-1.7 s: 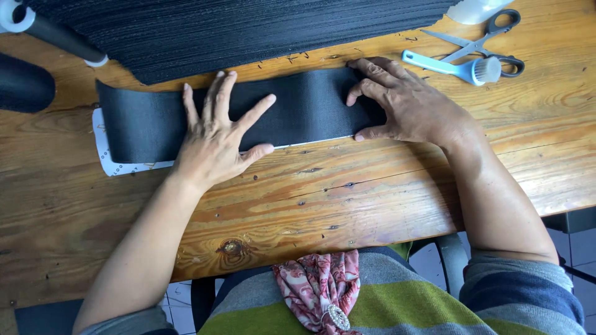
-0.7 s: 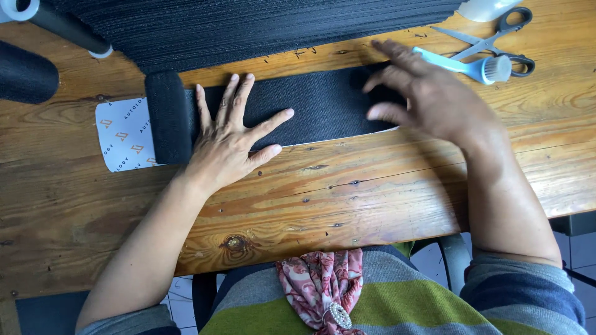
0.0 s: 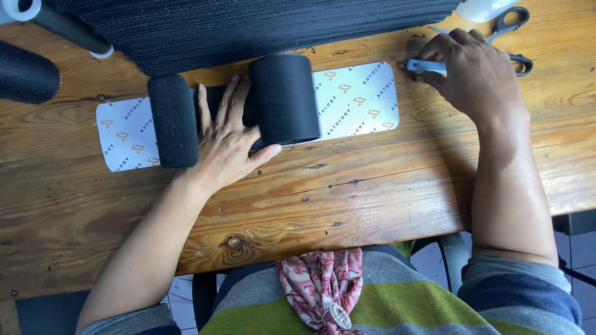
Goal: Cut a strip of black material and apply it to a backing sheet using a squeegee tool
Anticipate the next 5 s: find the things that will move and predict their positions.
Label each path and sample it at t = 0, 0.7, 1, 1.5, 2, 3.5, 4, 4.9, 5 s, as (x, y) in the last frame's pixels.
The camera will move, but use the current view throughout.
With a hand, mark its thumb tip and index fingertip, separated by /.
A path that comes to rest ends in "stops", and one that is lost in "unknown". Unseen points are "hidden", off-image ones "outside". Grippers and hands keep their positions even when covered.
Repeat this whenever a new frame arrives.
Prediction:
black material strip: (256, 104) (265, 107) (266, 108) (275, 101) (270, 68) (252, 72) (248, 60) (257, 67) (258, 63)
light blue brush: (436, 67) (467, 88) stops
left hand: (279, 145)/(259, 129) (279, 149)/(290, 112) (279, 149)/(290, 111) (258, 149)/(259, 95) (111, 106)/(80, 106) (81, 93)/(60, 74) (52, 85)/(49, 82) (61, 93)/(82, 93) (65, 92)/(72, 82)
right hand: (421, 77)/(430, 61) (322, 124)/(341, 103) (352, 129)/(344, 94) (398, 60)/(398, 79) (457, 27)/(495, 22) (435, 43)/(451, 17) (438, 34)/(436, 20) (437, 67)/(431, 36) (434, 56)/(430, 48)

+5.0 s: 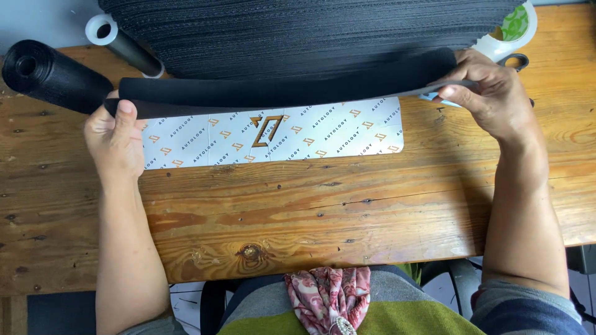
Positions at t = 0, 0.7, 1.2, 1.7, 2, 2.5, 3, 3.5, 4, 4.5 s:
black material strip: (289, 91) (296, 103) (291, 97) (289, 105) (292, 100) (291, 96) (289, 106) (285, 117) (286, 121) (285, 124)
left hand: (127, 106)/(132, 99) (174, 125)/(161, 105) (172, 112)/(169, 101) (188, 123)/(175, 102) (187, 126)/(183, 92) (197, 115)/(184, 92) (213, 122)/(196, 100) (217, 131)/(201, 113) (219, 131)/(212, 123) (211, 137)/(203, 121)
right hand: (441, 92)/(437, 86) (431, 98)/(426, 78) (407, 111)/(406, 71) (406, 100)/(412, 89) (410, 95)/(406, 75) (392, 101)/(391, 78) (379, 111)/(378, 92) (363, 126)/(374, 107) (360, 121)/(372, 115) (354, 128)/(367, 117)

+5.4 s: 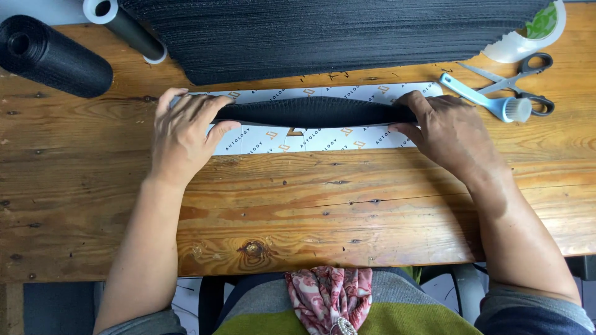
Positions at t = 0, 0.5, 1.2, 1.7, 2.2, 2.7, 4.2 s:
left hand: (239, 121)/(230, 100) (238, 116)/(229, 104) (239, 119)/(225, 114) (240, 121)/(225, 116) (238, 123)/(225, 112) (239, 118)/(223, 114) (226, 124)/(211, 117)
right hand: (392, 127)/(414, 103) (395, 119)/(398, 102) (402, 118)/(407, 110) (399, 117)/(405, 113) (397, 119)/(405, 113) (397, 116)/(408, 114) (398, 123)/(413, 110)

